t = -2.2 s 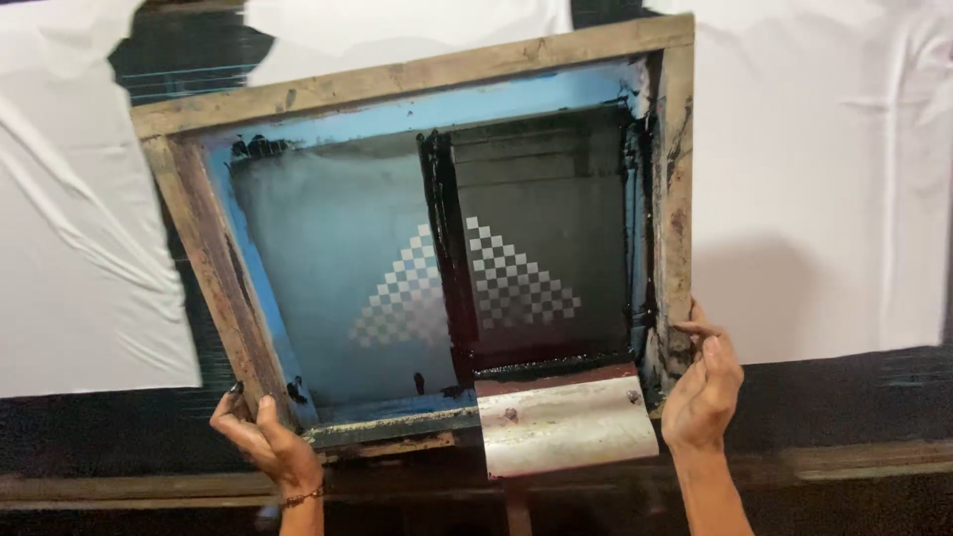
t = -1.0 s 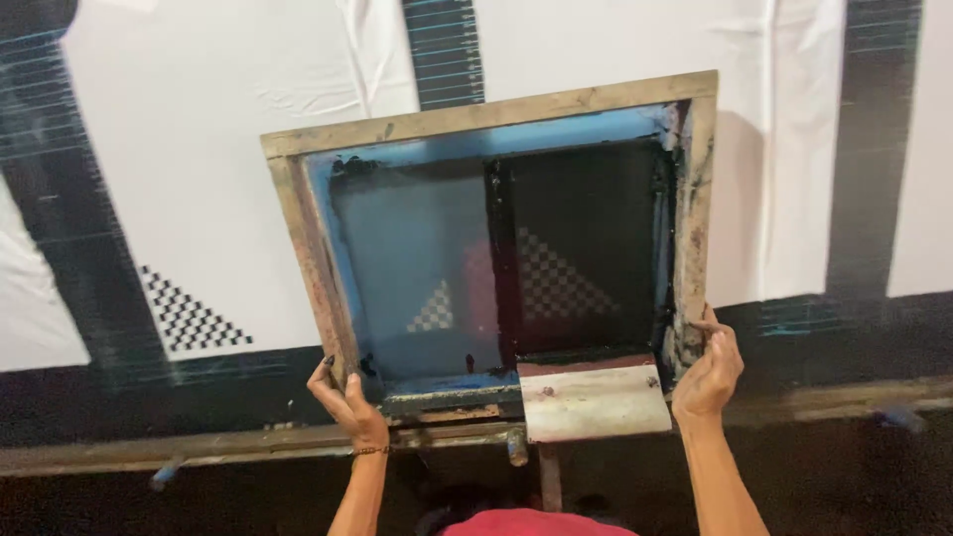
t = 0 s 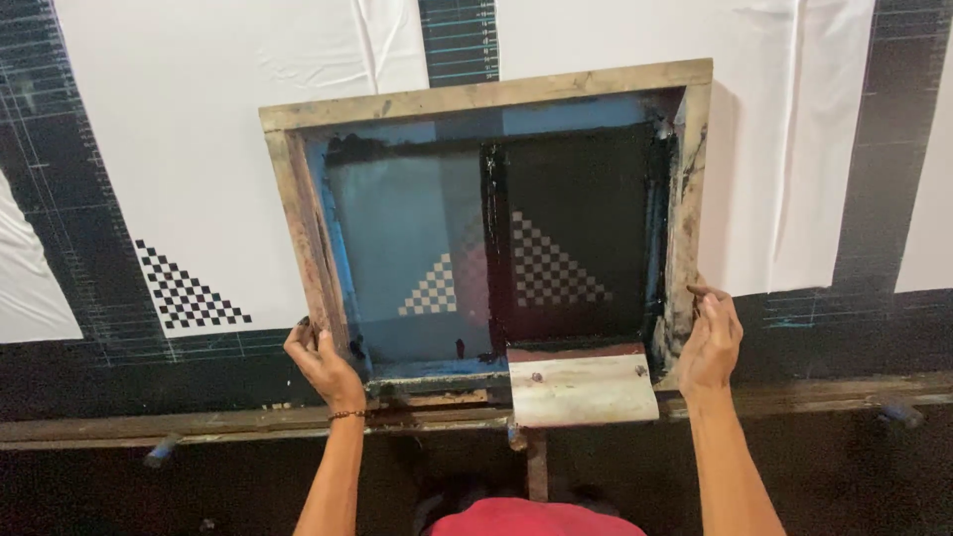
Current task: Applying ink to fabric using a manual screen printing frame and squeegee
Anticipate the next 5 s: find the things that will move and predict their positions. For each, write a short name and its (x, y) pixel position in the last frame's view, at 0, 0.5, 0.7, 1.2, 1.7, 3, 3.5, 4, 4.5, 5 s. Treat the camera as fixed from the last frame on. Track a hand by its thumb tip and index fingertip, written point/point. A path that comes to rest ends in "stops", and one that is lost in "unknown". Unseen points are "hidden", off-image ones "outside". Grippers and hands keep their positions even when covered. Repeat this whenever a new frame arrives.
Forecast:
metal squeegee with red blade: (582, 386) (578, 382) (576, 383) (585, 386) (583, 387) (572, 366) (582, 230) (568, 323) (575, 223) (561, 270)
left hand: (325, 330)/(307, 326) (324, 335)/(307, 328) (320, 338)/(302, 330) (318, 339)/(301, 330) (316, 342)/(299, 333) (520, 379)/(522, 371) (533, 242)/(524, 236) (510, 341)/(509, 338) (514, 238)/(507, 225) (502, 289)/(504, 272)
right hand: (710, 294)/(695, 293) (701, 290)/(686, 297) (708, 294)/(689, 294) (711, 297)/(694, 296) (709, 298)/(695, 305) (643, 375)/(607, 358) (659, 229)/(634, 231) (629, 339)/(610, 325) (650, 217)/(627, 221) (623, 270)/(604, 265)

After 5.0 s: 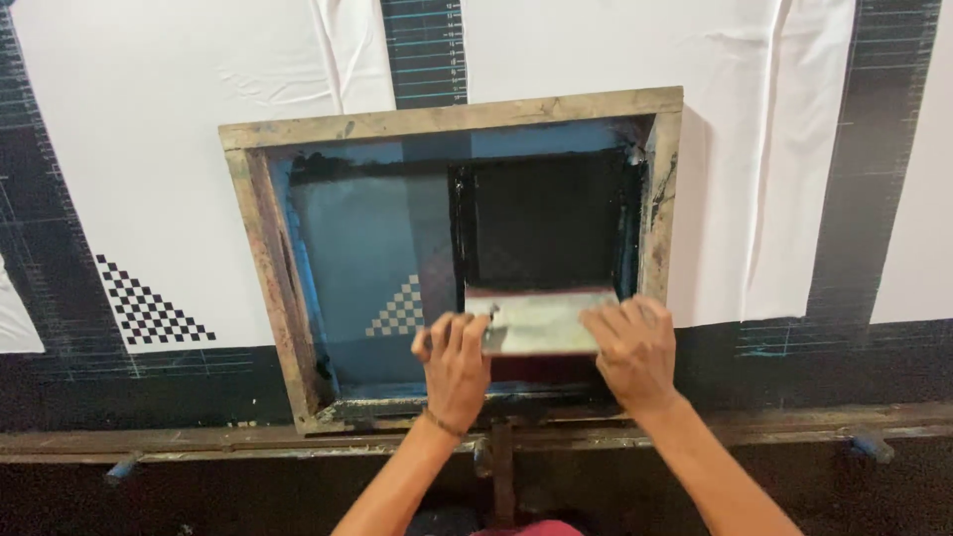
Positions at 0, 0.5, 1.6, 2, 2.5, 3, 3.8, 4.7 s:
wooden screen printing frame: (463, 265) (463, 265) (463, 265) (463, 265) (474, 292) (473, 286) (469, 239) (467, 230)
metal squeegee with red blade: (542, 323) (554, 339) (553, 396) (556, 422) (567, 438) (570, 437) (572, 403) (568, 396)
left hand: (484, 337)/(485, 321) (495, 341)/(498, 326) (484, 405)/(503, 392) (527, 468)/(499, 422) (318, 393)/(287, 390) (299, 382)/(272, 381) (283, 363)/(257, 357) (283, 365)/(258, 359)
right hand: (606, 326)/(587, 320) (630, 328)/(600, 320) (608, 394)/(591, 386) (631, 436)/(595, 413) (663, 387)/(674, 363) (696, 374)/(680, 359) (721, 354)/(695, 330) (715, 347)/(686, 329)

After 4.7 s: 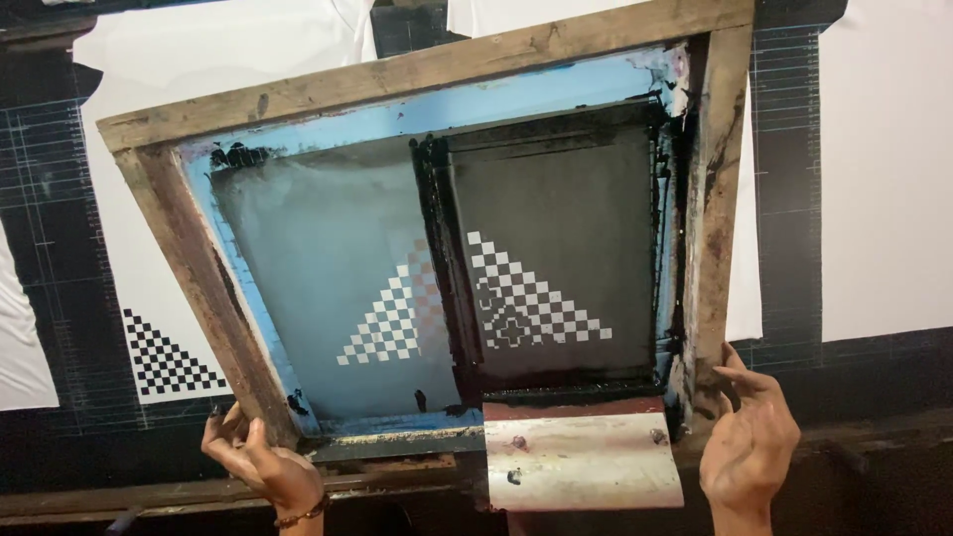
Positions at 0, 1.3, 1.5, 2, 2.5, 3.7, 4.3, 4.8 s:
wooden screen printing frame: (447, 268) (441, 272) (439, 273) (442, 292) (435, 307) (449, 293) (456, 297) (461, 293)
metal squeegee with red blade: (581, 454) (573, 453) (578, 448) (576, 459) (572, 465) (585, 479) stops
left hand: (247, 423)/(220, 415) (245, 421)/(215, 411) (257, 414)/(225, 411) (263, 400)/(240, 408) (262, 409)/(240, 416) (245, 427)/(219, 426) (254, 434)/(224, 429) (250, 426)/(223, 425)
right hand: (767, 402)/(726, 371) (725, 373)/(712, 347) (712, 366)/(697, 352) (703, 375)/(693, 377) (692, 381)/(679, 378) (733, 402)/(714, 398) (739, 414)/(722, 402) (746, 410)/(726, 407)

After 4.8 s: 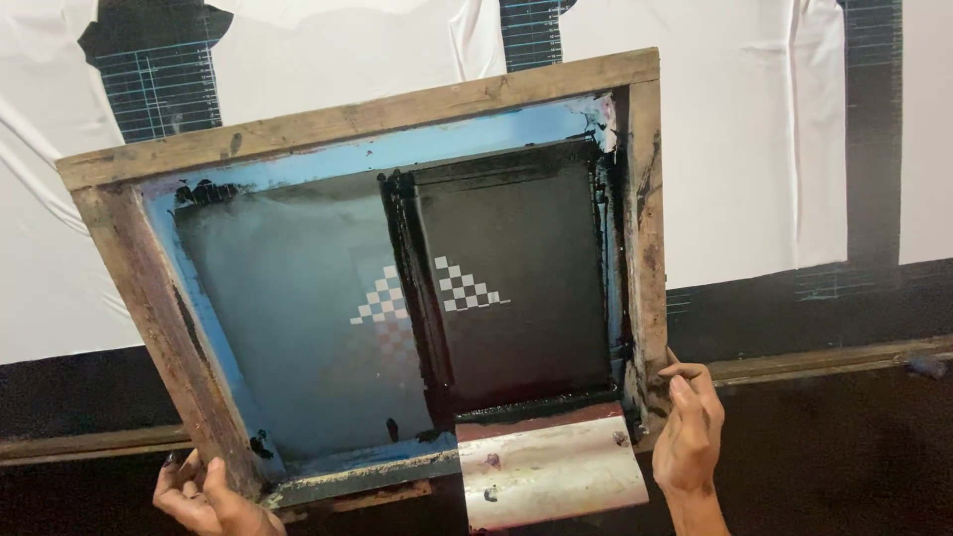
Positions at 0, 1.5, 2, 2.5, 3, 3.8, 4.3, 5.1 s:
wooden screen printing frame: (414, 302) (429, 291) (426, 299) (438, 312) (439, 318) (478, 324) (467, 333) (463, 318)
metal squeegee with red blade: (551, 467) (545, 456) (551, 495) (577, 498) (575, 489) (586, 500) stops
left hand: (208, 461)/(179, 463) (240, 434)/(210, 431) (234, 455)/(189, 444) (247, 453)/(211, 455) (259, 459)/(221, 460) (434, 473)/(420, 492) (481, 470)/(474, 446) (440, 501)/(443, 466)
right hand: (681, 380)/(665, 381) (709, 390)/(685, 385) (727, 383)/(705, 378) (712, 365)/(688, 365) (693, 358)/(667, 370) (702, 378)/(704, 383) (694, 389)/(700, 383) (679, 397)/(681, 385)

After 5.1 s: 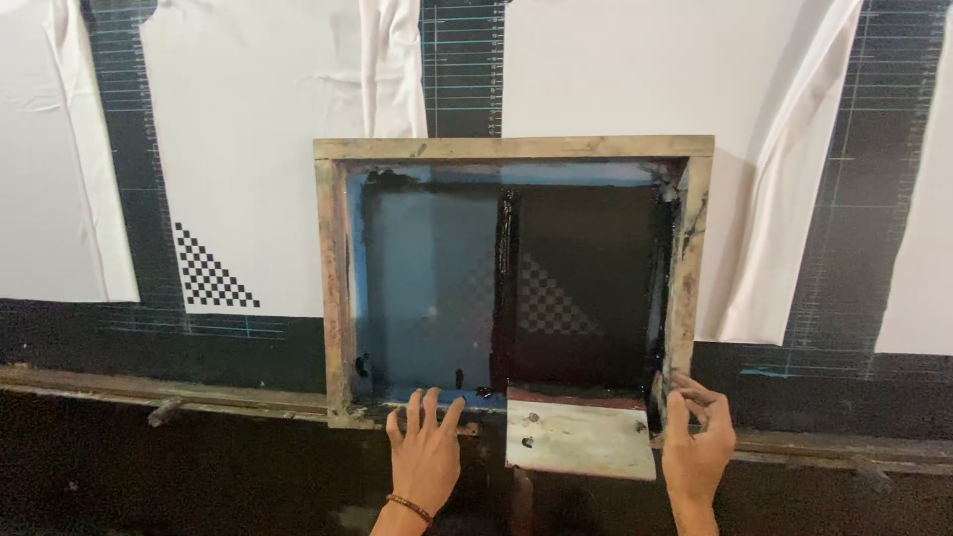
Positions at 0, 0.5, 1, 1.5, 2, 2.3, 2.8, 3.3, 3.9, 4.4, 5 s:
wooden screen printing frame: (508, 287) (496, 288) (496, 290) (500, 287) (497, 276) (500, 276) (500, 273) (494, 282) stops
metal squeegee with red blade: (578, 435) (578, 435) (578, 435) (574, 444) (561, 426) (564, 424) (567, 418) (561, 435) stops
left hand: (449, 435)/(459, 407) (402, 400)/(389, 374) (363, 382)/(333, 365) (332, 347)/(300, 334) (325, 347)/(300, 326) (324, 346)/(302, 327) (328, 349)/(305, 328) (322, 328)/(300, 315) (318, 330)/(292, 313) stops
right hand: (676, 395)/(682, 388) (653, 402)/(666, 392) (642, 427)/(663, 405) (691, 393)/(683, 376) (694, 386)/(681, 366) (690, 388)/(680, 370) (689, 388)/(684, 368) (688, 371)/(696, 354) (683, 378)/(675, 359) (684, 367)/(675, 349) (684, 369)/(676, 357)

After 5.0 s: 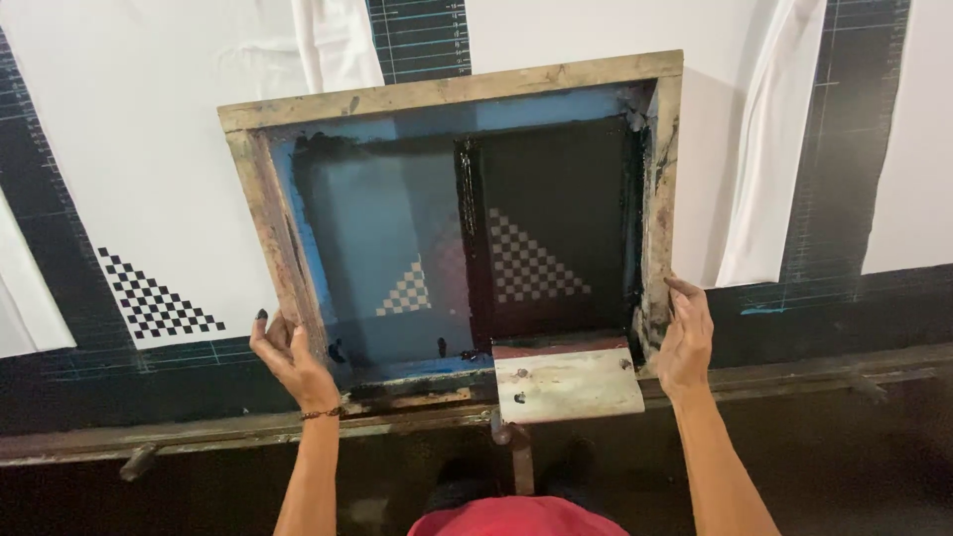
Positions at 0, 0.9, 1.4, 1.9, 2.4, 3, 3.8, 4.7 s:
metal squeegee with red blade: (567, 381) (561, 379) (552, 364) (545, 361) (537, 346) (546, 256) (549, 317) (546, 201)
left hand: (298, 324)/(263, 315) (315, 333)/(266, 321) (506, 405)/(506, 378) (481, 390)/(496, 366) (475, 371)/(489, 343) (483, 280)/(492, 247) (486, 334)/(504, 316) (474, 225)/(490, 197)
right hand: (679, 295)/(669, 286) (651, 307)/(661, 294) (625, 371)/(600, 354) (624, 354)/(589, 349) (607, 338)/(578, 332) (620, 258)/(600, 254) (624, 304)/(592, 301) (611, 194)/(596, 198)

